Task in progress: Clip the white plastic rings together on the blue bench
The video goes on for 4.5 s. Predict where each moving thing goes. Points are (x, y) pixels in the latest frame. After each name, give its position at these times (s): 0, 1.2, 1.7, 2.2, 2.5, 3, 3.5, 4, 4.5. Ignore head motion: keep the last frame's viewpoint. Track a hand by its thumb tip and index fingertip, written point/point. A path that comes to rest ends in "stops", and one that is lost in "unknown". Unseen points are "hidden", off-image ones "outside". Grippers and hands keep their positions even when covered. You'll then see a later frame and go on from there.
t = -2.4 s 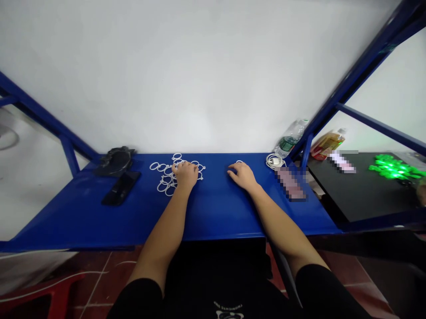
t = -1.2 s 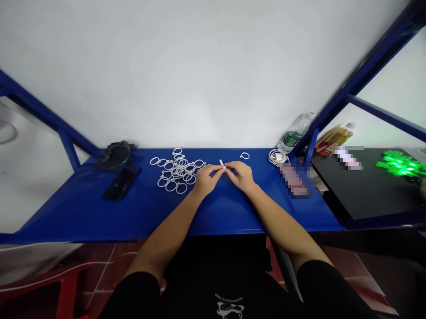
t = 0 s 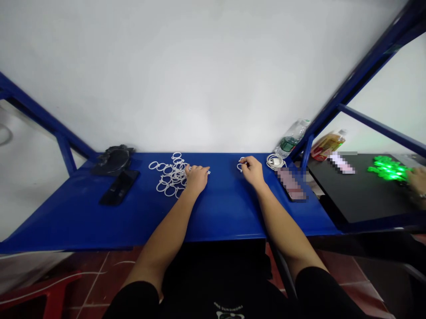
white plastic ring: (206, 172) (221, 176) (222, 177) (235, 162) stops
white plastic ring: hidden hidden hidden hidden hidden (221, 167) (221, 174) (222, 178) (241, 164)
left hand: (207, 172)/(211, 169) (221, 173)/(223, 174) (222, 174)/(222, 175) (199, 169)/(197, 166) (194, 172)/(196, 168) (220, 173)/(221, 173) (222, 176)/(220, 176) (221, 174)/(221, 177) (205, 168)/(204, 166)
right hand: (244, 165)/(239, 163) (224, 174)/(222, 176) (224, 175)/(221, 176) (241, 161)/(239, 161) (227, 176)/(224, 174) (224, 170)/(221, 164) (223, 172)/(222, 173) (222, 175)/(223, 177) (237, 167)/(237, 168)

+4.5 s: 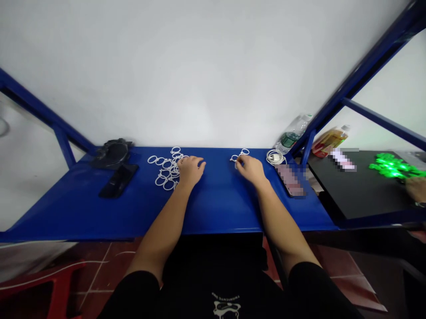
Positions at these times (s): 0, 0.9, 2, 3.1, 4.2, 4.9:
white plastic ring: hidden hidden (221, 166) (222, 174) (245, 159) (245, 159)
white plastic ring: hidden (197, 167) (197, 167) (197, 167) (216, 167) (221, 168)
left hand: (204, 162)/(204, 160) (192, 162)/(193, 164) (219, 169)/(220, 169) stops
right hand: (237, 162)/(237, 163) (240, 160)/(240, 158) (223, 169)/(219, 168) (220, 170)/(221, 170) (220, 170)/(218, 169) (218, 172)/(223, 169)

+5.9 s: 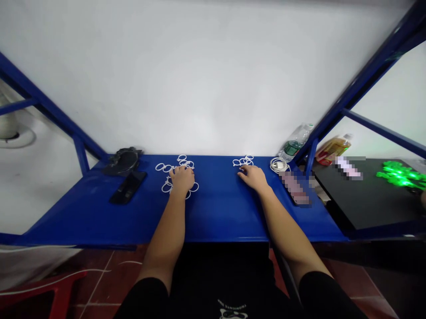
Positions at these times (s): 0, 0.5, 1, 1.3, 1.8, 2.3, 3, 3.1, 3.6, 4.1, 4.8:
white plastic ring: hidden hidden (200, 168) (225, 173) (227, 175) (225, 173) hidden hidden hidden hidden hidden
left hand: (192, 173)/(192, 174) (193, 173)/(193, 173) (204, 166)/(203, 163) (225, 174)/(228, 169) (226, 176)/(228, 171) (226, 178)/(226, 167) (190, 170)/(190, 171) (194, 168)/(194, 170) (223, 180)/(223, 176) (226, 180)/(228, 175) (228, 183)/(228, 174)
right hand: (239, 173)/(240, 169) (234, 174)/(234, 171) (231, 175)/(229, 172) (226, 177)/(224, 176) (228, 176)/(226, 179) (230, 175)/(228, 178) (232, 176)/(232, 176) (233, 176)/(233, 174) (226, 178)/(221, 176) (228, 176)/(226, 177) (229, 174)/(227, 175)

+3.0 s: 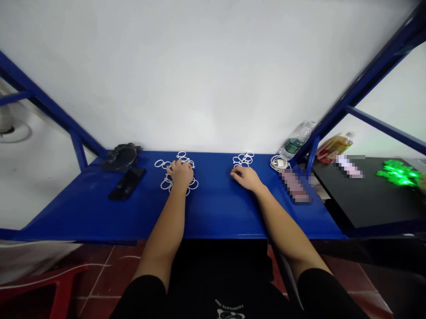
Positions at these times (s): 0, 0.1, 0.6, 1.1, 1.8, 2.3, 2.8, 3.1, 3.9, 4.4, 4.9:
white plastic ring: hidden hidden (221, 174) (225, 175) (226, 176) (231, 166) hidden hidden hidden hidden hidden
white plastic ring: hidden hidden hidden hidden hidden hidden hidden (206, 171) (217, 180) (220, 177) (226, 174)
left hand: (189, 168)/(190, 168) (193, 166)/(193, 168) (222, 178)/(223, 174) (226, 178)/(227, 173) (228, 181)/(227, 173) (220, 172)/(216, 163) (212, 173)/(208, 169) (206, 172)/(210, 171) (217, 174)/(219, 168) (219, 172)/(220, 164) (226, 178)/(227, 174)
right hand: (232, 174)/(232, 175) (233, 174)/(233, 172) (225, 176)/(221, 174) (227, 175)/(225, 175) (228, 172)/(227, 174) (235, 167)/(234, 164) (231, 173)/(229, 169) (230, 175)/(228, 172) (225, 177)/(222, 170) (225, 177)/(221, 175) (228, 174)/(227, 176)

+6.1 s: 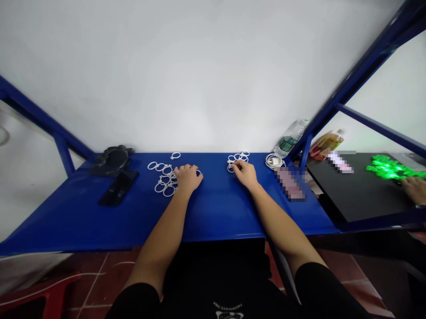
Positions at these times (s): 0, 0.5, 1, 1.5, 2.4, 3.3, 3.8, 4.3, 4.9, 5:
white plastic ring: hidden (208, 167) (220, 175) (220, 173) (220, 176) hidden hidden hidden hidden hidden
white plastic ring: hidden hidden (218, 181) (218, 181) hidden (213, 176) (215, 177) (220, 174) (242, 161) hidden
left hand: (201, 173)/(198, 169) (208, 172)/(212, 167) (217, 175)/(222, 176) (215, 174)/(219, 170) (219, 174)/(220, 174) (216, 167)/(214, 165) (218, 169)/(217, 168) (222, 175)/(223, 172) (186, 169)/(184, 164) (185, 171)/(185, 165)
right hand: (233, 165)/(232, 166) (225, 172)/(224, 169) (222, 175)/(217, 172) (223, 174)/(222, 174) (223, 176)/(220, 177) (222, 176)/(219, 170) (221, 178)/(216, 176) (224, 175)/(219, 176) (240, 159)/(238, 157) (236, 162)/(234, 161)

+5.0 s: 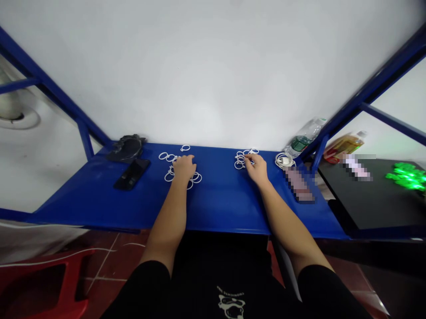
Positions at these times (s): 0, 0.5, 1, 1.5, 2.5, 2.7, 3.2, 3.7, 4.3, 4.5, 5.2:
white plastic ring: hidden (197, 170) hidden hidden (229, 170) (228, 172) (236, 165) (236, 171) stops
white plastic ring: hidden hidden hidden hidden (189, 165) (189, 165) (189, 165) (206, 166) (231, 168) stops
left hand: (194, 164)/(194, 158) (192, 161)/(197, 154) (198, 165)/(202, 159) (219, 173)/(221, 167) (227, 168)/(230, 167) (226, 168)/(228, 168) (214, 162)/(215, 159) (204, 165)/(205, 159) (228, 173)/(234, 161) (229, 173)/(233, 162) (229, 168)/(229, 171)
right hand: (245, 158)/(243, 157) (236, 165)/(233, 164) (235, 166)/(232, 166) (234, 167)/(231, 167) (230, 169)/(227, 166) (230, 169)/(227, 169) (237, 163)/(235, 163) (238, 163)/(236, 162) (232, 166)/(231, 165) (231, 167)/(232, 166) (231, 167)/(230, 170)

